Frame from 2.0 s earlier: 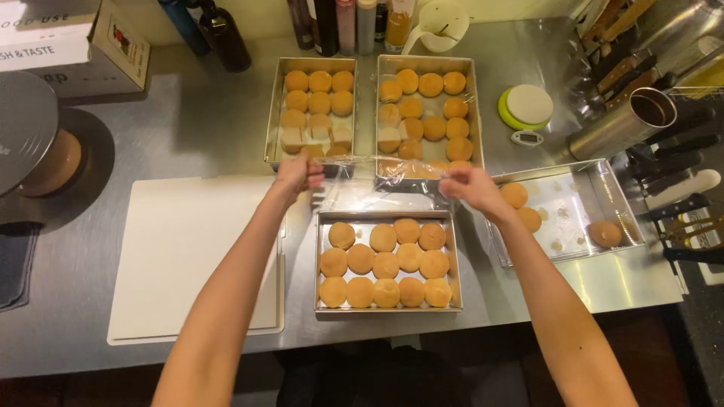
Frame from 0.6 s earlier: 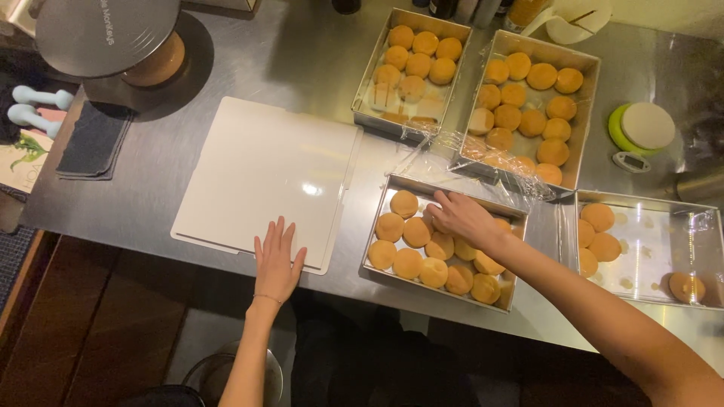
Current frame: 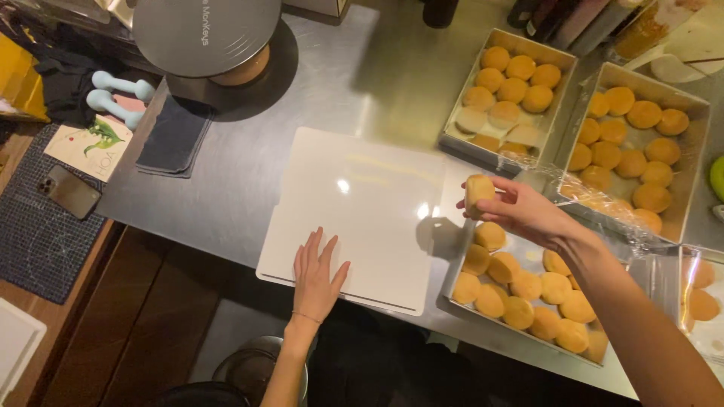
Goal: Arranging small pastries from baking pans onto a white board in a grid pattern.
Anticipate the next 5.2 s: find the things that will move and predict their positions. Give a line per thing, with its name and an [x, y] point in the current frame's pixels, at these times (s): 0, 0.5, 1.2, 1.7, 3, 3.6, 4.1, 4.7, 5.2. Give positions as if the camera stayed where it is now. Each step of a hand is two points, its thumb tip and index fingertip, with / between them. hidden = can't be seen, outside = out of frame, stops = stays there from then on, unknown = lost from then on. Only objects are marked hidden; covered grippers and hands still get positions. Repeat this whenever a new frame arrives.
round golden pastry: [478, 196] [324, 159] [319, 158] [310, 167] stops
round golden pastry: [503, 268] [503, 268] [503, 268] [503, 268] [466, 261] [293, 225] [306, 243] [310, 246] [297, 248]
left hand: [347, 264]/[334, 237] [314, 263]/[304, 219] [324, 171]/[312, 134] [318, 178]/[306, 145] [275, 199]/[271, 184] [294, 248]/[292, 208] [309, 260]/[309, 223] [312, 259]/[300, 229] [301, 268]/[294, 220]
right hand: [481, 203]/[465, 186] [319, 172]/[330, 148] [407, 242]/[414, 229] [502, 292]/[511, 280] [448, 269]/[478, 244] [299, 246]/[311, 206] [524, 329]/[545, 312] [498, 301]/[502, 300] [470, 301]/[502, 286]

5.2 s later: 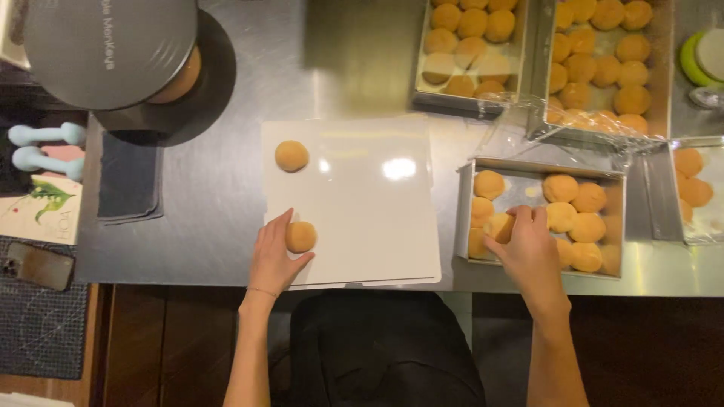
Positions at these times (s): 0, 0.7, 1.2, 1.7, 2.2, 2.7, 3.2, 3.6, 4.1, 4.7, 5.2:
round golden pastry: [300, 236] [292, 221] [291, 218] [295, 230] stops
round golden pastry: [499, 227] [320, 221] [319, 216] [332, 227] stops
round golden pastry: hidden hidden hidden hidden [718, 210] [718, 210] [718, 210] [718, 210] [718, 210] [718, 210] [661, 208]
shallow metal baking pan: [697, 190] [697, 190] [697, 190] [697, 190] [697, 190] [697, 190] [697, 190] [697, 190] [691, 211] outside outside
left hand: [310, 254]/[287, 209] [294, 239]/[286, 206] [299, 235]/[282, 197] [334, 255]/[326, 217] [352, 241]/[338, 214] [344, 243]/[331, 223] [339, 238]/[327, 222] [648, 259]/[645, 241] [624, 230]/[602, 217] [662, 289]/[642, 259] [534, 260]/[521, 230]
right hand: [485, 238]/[513, 215] [322, 248]/[311, 197] [322, 235]/[316, 198] [385, 254]/[389, 223] [572, 231]/[601, 207] [556, 233]/[595, 211] [658, 185]/[667, 179] [671, 244]/[645, 244] outside [685, 227]/[701, 200] [614, 217]/[653, 203]

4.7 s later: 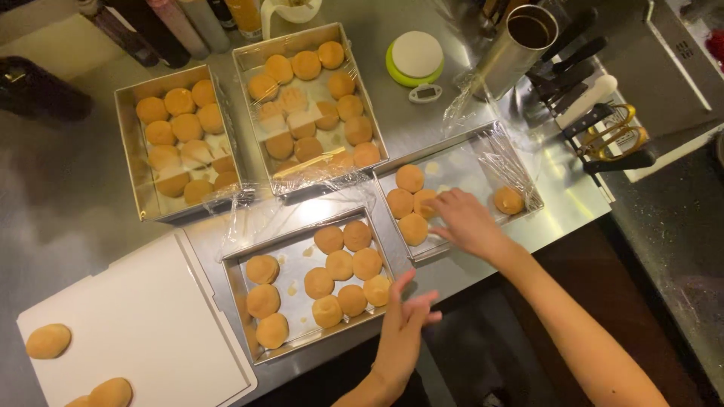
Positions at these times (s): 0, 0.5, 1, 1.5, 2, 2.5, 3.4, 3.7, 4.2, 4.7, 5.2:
round golden pastry: [79, 404] [79, 404] [79, 404] [79, 404] [79, 404] [79, 404] [79, 404] [79, 404] [79, 404] [66, 404] [53, 404]
round golden pastry: [111, 393] [111, 393] [111, 393] [111, 393] [111, 393] [111, 393] [111, 393] [111, 393] [111, 393] [89, 384] [91, 376]
round golden pastry: [413, 228] [400, 227] [406, 226] [398, 233] [408, 233] [412, 229] [416, 229] [417, 224] [398, 205] [106, 375] [122, 358]
left hand: [423, 303]/[412, 275] [286, 342]/[268, 317] [263, 344]/[248, 319] [253, 350]/[245, 330] [395, 289]/[398, 272] [418, 266]/[417, 260] [418, 268]/[417, 261] [416, 270]/[414, 264] [341, 318]/[334, 293] [111, 399]/[72, 366] [98, 393]/[79, 363]
right hand: [435, 229]/[429, 203] [400, 236]/[418, 211] [403, 235]/[426, 204] [414, 248]/[401, 212] [426, 240]/[400, 217] [432, 240]/[405, 218] [429, 242]/[407, 218] [433, 236]/[410, 214] [410, 228]/[394, 188] [126, 387]/[70, 360] [125, 376]/[117, 339]

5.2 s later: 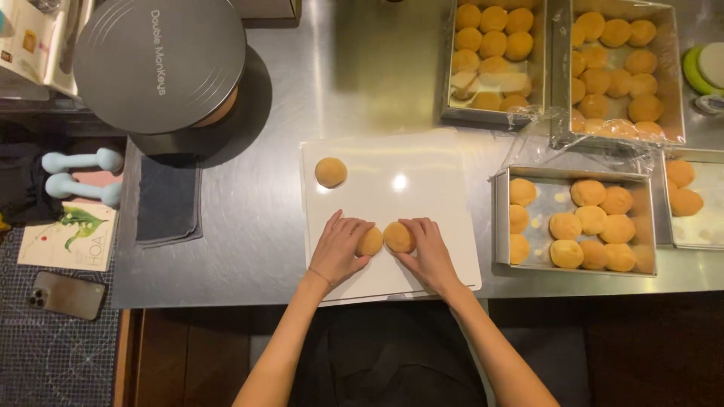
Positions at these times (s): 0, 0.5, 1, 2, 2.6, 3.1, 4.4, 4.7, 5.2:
round golden pastry: [359, 251] [344, 244] [341, 250] [339, 245] hidden hidden [334, 253] stops
round golden pastry: [369, 240] [371, 244] [371, 244] [368, 244] [369, 239] [365, 241] [366, 255] stops
round golden pastry: [398, 236] [399, 239] [401, 242] [412, 238] [397, 238] [390, 238] [403, 252] stops
round golden pastry: [679, 173] [679, 173] [679, 173] [679, 173] [679, 173] [679, 173] [652, 171] [694, 156] [542, 205]
left hand: [369, 257]/[372, 224] [369, 263]/[351, 215] [350, 263]/[330, 233] [349, 259]/[323, 223] [375, 260]/[365, 221] [370, 256]/[368, 223] [477, 262]/[471, 247] [444, 267]/[434, 254] [412, 258]/[397, 228]
right hand: [396, 253]/[405, 219] [421, 246]/[423, 227] [393, 265]/[412, 221] [370, 257]/[365, 228] [391, 262]/[402, 215] [397, 256]/[386, 222] [643, 168]/[673, 163] [675, 156]/[721, 148] [537, 229]/[548, 189]

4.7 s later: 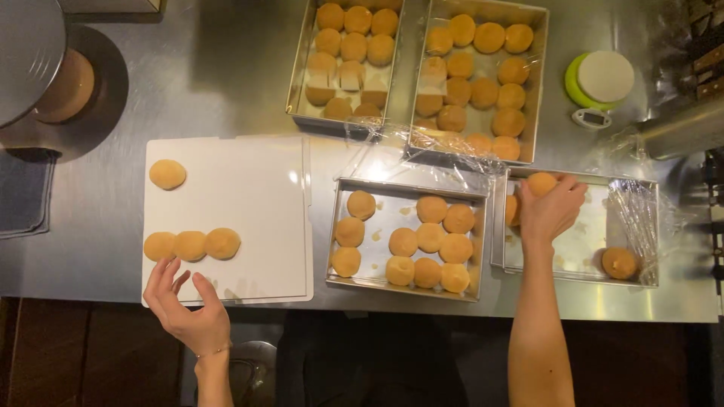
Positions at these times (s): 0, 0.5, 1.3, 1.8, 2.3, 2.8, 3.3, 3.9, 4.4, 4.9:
round golden pastry: [541, 185] [331, 221] [239, 236] [236, 250] stops
round golden pastry: [509, 123] [509, 123] [509, 123] [509, 123] [509, 123] [509, 123] [509, 123] [509, 123] [509, 123] [498, 146]
clear plastic wrap sheet: [421, 162] [421, 162] [421, 162] [421, 162] [425, 186] stops
clear plastic wrap sheet: [478, 79] [478, 79] [478, 79] [478, 79] [478, 79] [480, 102] [466, 116] [501, 83] [491, 27] [505, 21]
left hand: [197, 274]/[177, 260] [193, 261]/[177, 229] [212, 258]/[208, 222] [281, 227]/[277, 199] [435, 172]/[423, 160] [419, 168]/[407, 164] [393, 183]/[392, 178] [589, 70]/[590, 77] outside outside
right hand: [520, 184]/[557, 180] [302, 245]/[321, 206] [239, 253]/[246, 232] [490, 229]/[489, 217] [442, 217]/[444, 193] [539, 179]/[544, 177] [518, 201]/[512, 196] [537, 176]/[539, 175] [515, 130]/[534, 121] [485, 154]/[515, 136]

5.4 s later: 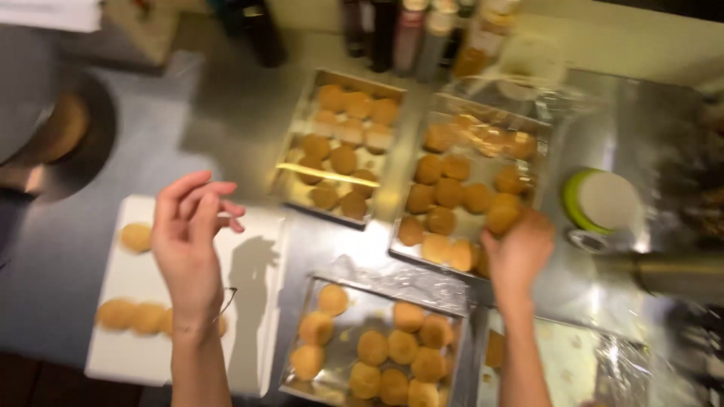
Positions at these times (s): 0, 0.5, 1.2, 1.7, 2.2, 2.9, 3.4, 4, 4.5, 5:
round golden pastry: [216, 313] [215, 305] [224, 300] [214, 309] stops
round golden pastry: [503, 213] [246, 309] [246, 305] [248, 314] stops
clear plastic wrap sheet: [342, 147] [342, 147] [342, 147] [342, 147] [342, 147] [347, 140] [349, 138] [333, 112] [376, 34] [377, 49]
left hand: [208, 195]/[206, 174] [208, 336]/[205, 293] [221, 319]/[222, 285] [226, 338]/[221, 286] [288, 180]/[287, 178] [288, 179]/[291, 181] [290, 182]/[293, 181] [282, 191]/[274, 181] [322, 119]/[306, 112] [311, 169]/[330, 157]
right hand: [485, 234]/[523, 211] [248, 329]/[243, 293] [239, 323]/[247, 287] [275, 327]/[291, 301] [492, 315]/[484, 306] [385, 218]/[383, 209] [379, 218]/[385, 219] [368, 128]/[360, 139] [432, 20]/[432, 23] [469, 52]/[466, 55]

